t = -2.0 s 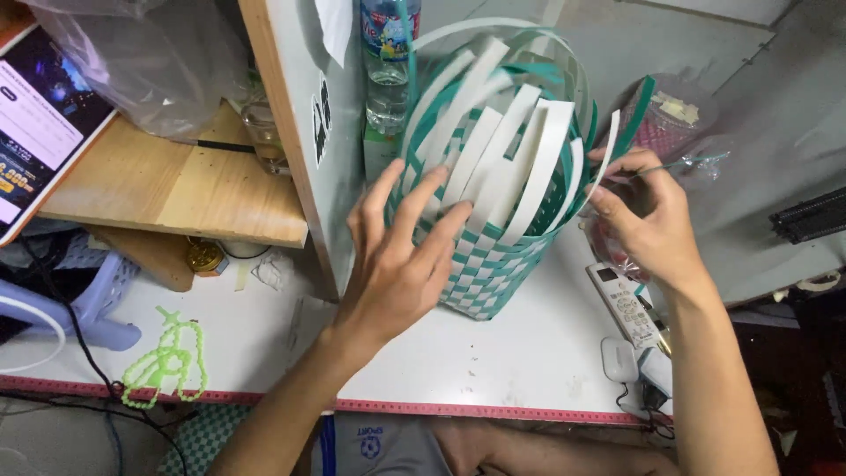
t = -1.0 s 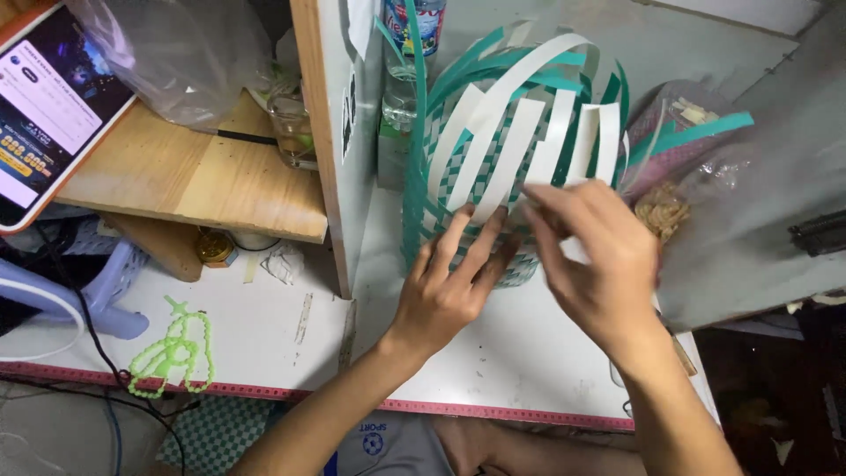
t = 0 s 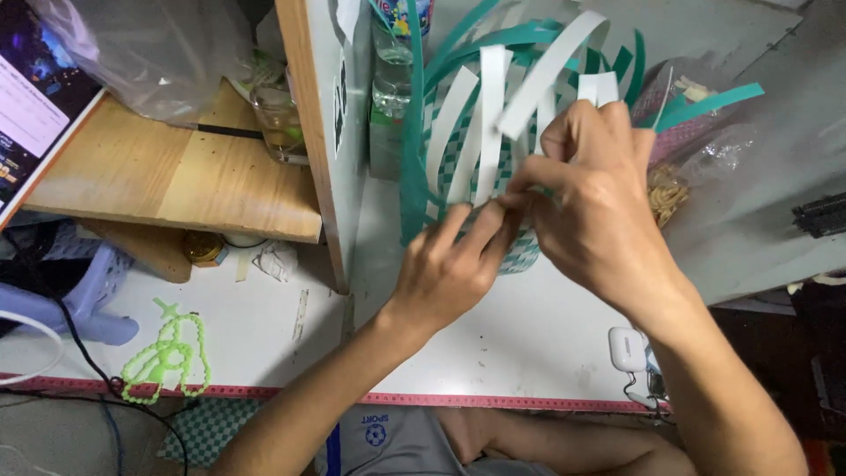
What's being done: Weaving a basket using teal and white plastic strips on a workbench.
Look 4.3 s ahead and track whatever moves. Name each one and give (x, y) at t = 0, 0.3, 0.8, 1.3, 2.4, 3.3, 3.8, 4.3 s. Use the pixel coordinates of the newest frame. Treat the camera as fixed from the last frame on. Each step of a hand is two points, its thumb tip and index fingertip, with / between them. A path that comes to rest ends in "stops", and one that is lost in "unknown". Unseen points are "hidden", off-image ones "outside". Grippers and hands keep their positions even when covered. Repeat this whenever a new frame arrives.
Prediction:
teal and white woven basket: (500, 159) (505, 163) (532, 169) (542, 183) (538, 192) (546, 192) (543, 192) (543, 186)
left hand: (504, 221)/(506, 214) (502, 221)/(495, 238) (515, 262)/(523, 260) (502, 264)/(502, 215) (517, 250)/(499, 258) (523, 239)/(467, 247) (524, 235)/(468, 252) (518, 235)/(485, 255)
right hand: (507, 180)/(518, 197) (500, 176)/(524, 185) (539, 199)/(549, 206) (551, 226)/(553, 225) (625, 199)/(639, 177) (639, 220)/(618, 236) (620, 217)/(619, 206) (557, 215)/(604, 173)

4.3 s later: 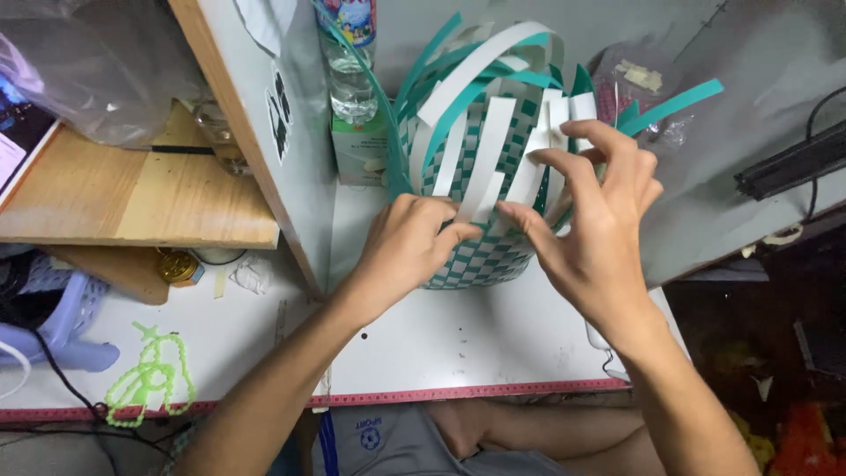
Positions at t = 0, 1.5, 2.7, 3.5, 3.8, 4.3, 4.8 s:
teal and white woven basket: (489, 175) (512, 182) (535, 180) (562, 187) (557, 186) (570, 183) (559, 182)
left hand: (476, 225)/(447, 247) (476, 214)/(461, 221) (504, 221)/(521, 222) (545, 247)/(535, 246) (518, 213)/(533, 230) (547, 226)/(563, 207) (515, 220)/(547, 154)
right hand: (499, 200)/(537, 157) (582, 194)/(595, 186) (570, 198)/(556, 212) (603, 206)/(594, 220) (614, 217)/(610, 237) (563, 275)/(584, 245) (574, 232)/(578, 256)

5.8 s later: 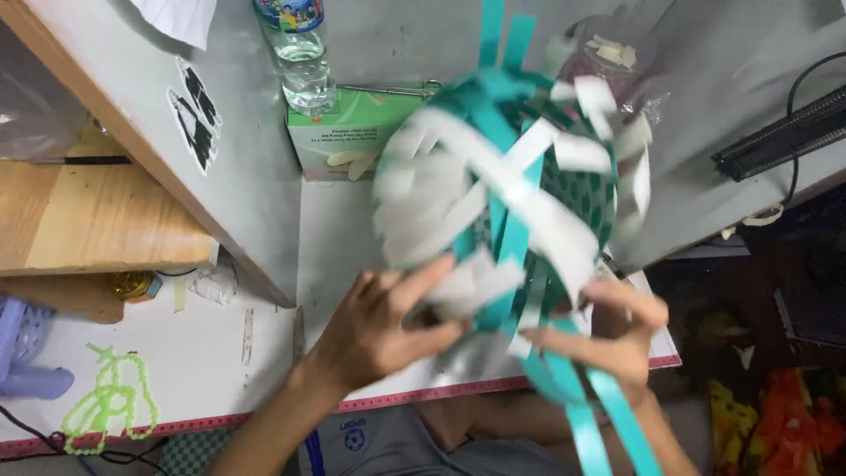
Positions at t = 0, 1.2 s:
teal and white woven basket: (500, 218) (411, 276)
left hand: (460, 322)/(465, 309) (372, 376)/(316, 333)
right hand: (519, 328)/(534, 326) (487, 449)/(478, 422)

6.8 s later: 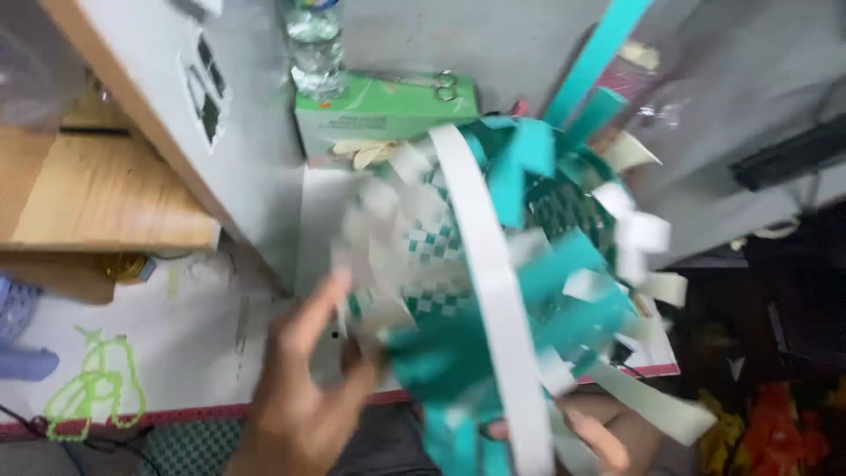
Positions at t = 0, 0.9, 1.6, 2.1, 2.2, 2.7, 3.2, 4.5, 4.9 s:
teal and white woven basket: (496, 271) (434, 161) (432, 155) (476, 138) (486, 135) (503, 137) (525, 137) (550, 141) (545, 140)
left hand: (375, 354)/(334, 277) (327, 148)/(314, 108) (434, 280)/(394, 204) (393, 251)/(364, 174) (392, 253)/(371, 178) (402, 250)/(381, 194) (420, 257)/(412, 216) (450, 254)/(454, 223) (436, 250)/(449, 217)
right hand: (562, 403)/(545, 415) (480, 294)/(503, 249) (468, 263)/(507, 222) (530, 226)/(540, 205) (537, 225)/(539, 203) (560, 230)/(538, 206) (575, 227)/(541, 205) (580, 223)/(539, 221) (578, 223)/(540, 219)

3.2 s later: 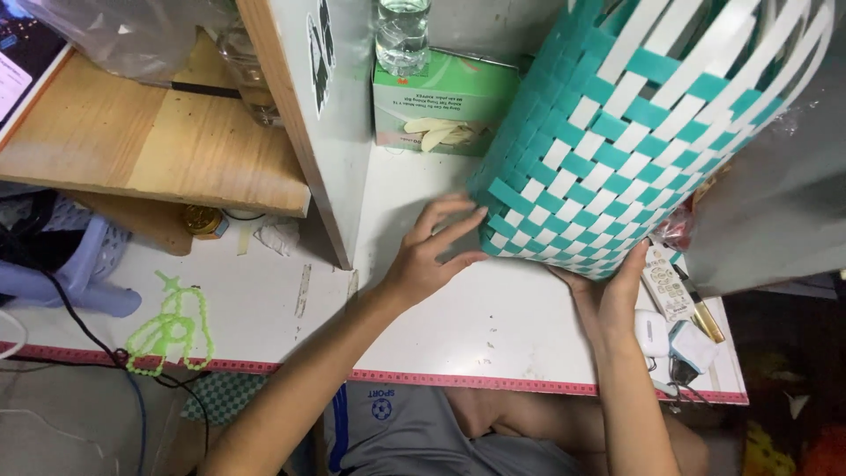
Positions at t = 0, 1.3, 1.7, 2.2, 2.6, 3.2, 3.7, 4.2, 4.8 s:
teal and white woven basket: (611, 143) (636, 148) (631, 147) (630, 147) (620, 143) (617, 144) (615, 145) (610, 144) (628, 156)
left hand: (486, 254)/(486, 212) (516, 254)/(529, 223) (503, 248)/(524, 217) (500, 243)/(517, 204) (519, 250)/(513, 201) (506, 244)/(507, 199) (507, 244)/(499, 189) (501, 235)/(490, 183) (491, 238)/(485, 188)
right hand: (653, 240)/(614, 215) (657, 237)/(610, 230) (656, 236)/(612, 229) (652, 239)/(615, 237) (649, 237)/(610, 238) (648, 239)/(613, 241) (645, 238)/(615, 239) (640, 240)/(612, 241) (647, 241)/(681, 228)

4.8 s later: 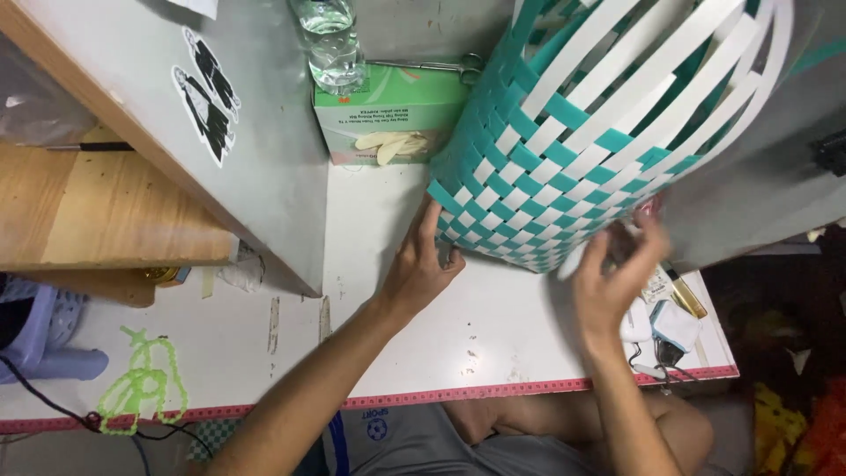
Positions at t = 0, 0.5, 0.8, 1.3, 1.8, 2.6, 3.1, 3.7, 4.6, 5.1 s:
teal and white woven basket: (575, 145) (579, 155) (567, 156) (562, 160) (573, 156) (580, 160) (577, 156) stops
left hand: (455, 245)/(438, 196) (488, 271)/(435, 215) (483, 260)/(434, 195) (465, 258)/(454, 178) (499, 240)/(471, 169) (502, 224)/(495, 110) (486, 201)/(502, 109) (497, 235)/(478, 133) (507, 221)/(480, 126) (496, 206)/(477, 125)
right hand: (605, 230)/(636, 213) (608, 122)/(623, 107) (571, 165)/(624, 104) (550, 183)/(611, 119) (570, 212)/(639, 145) (566, 234)/(632, 178) (572, 202)/(616, 166) (571, 197)/(640, 172) (569, 186)/(636, 153) (564, 183)/(631, 154)

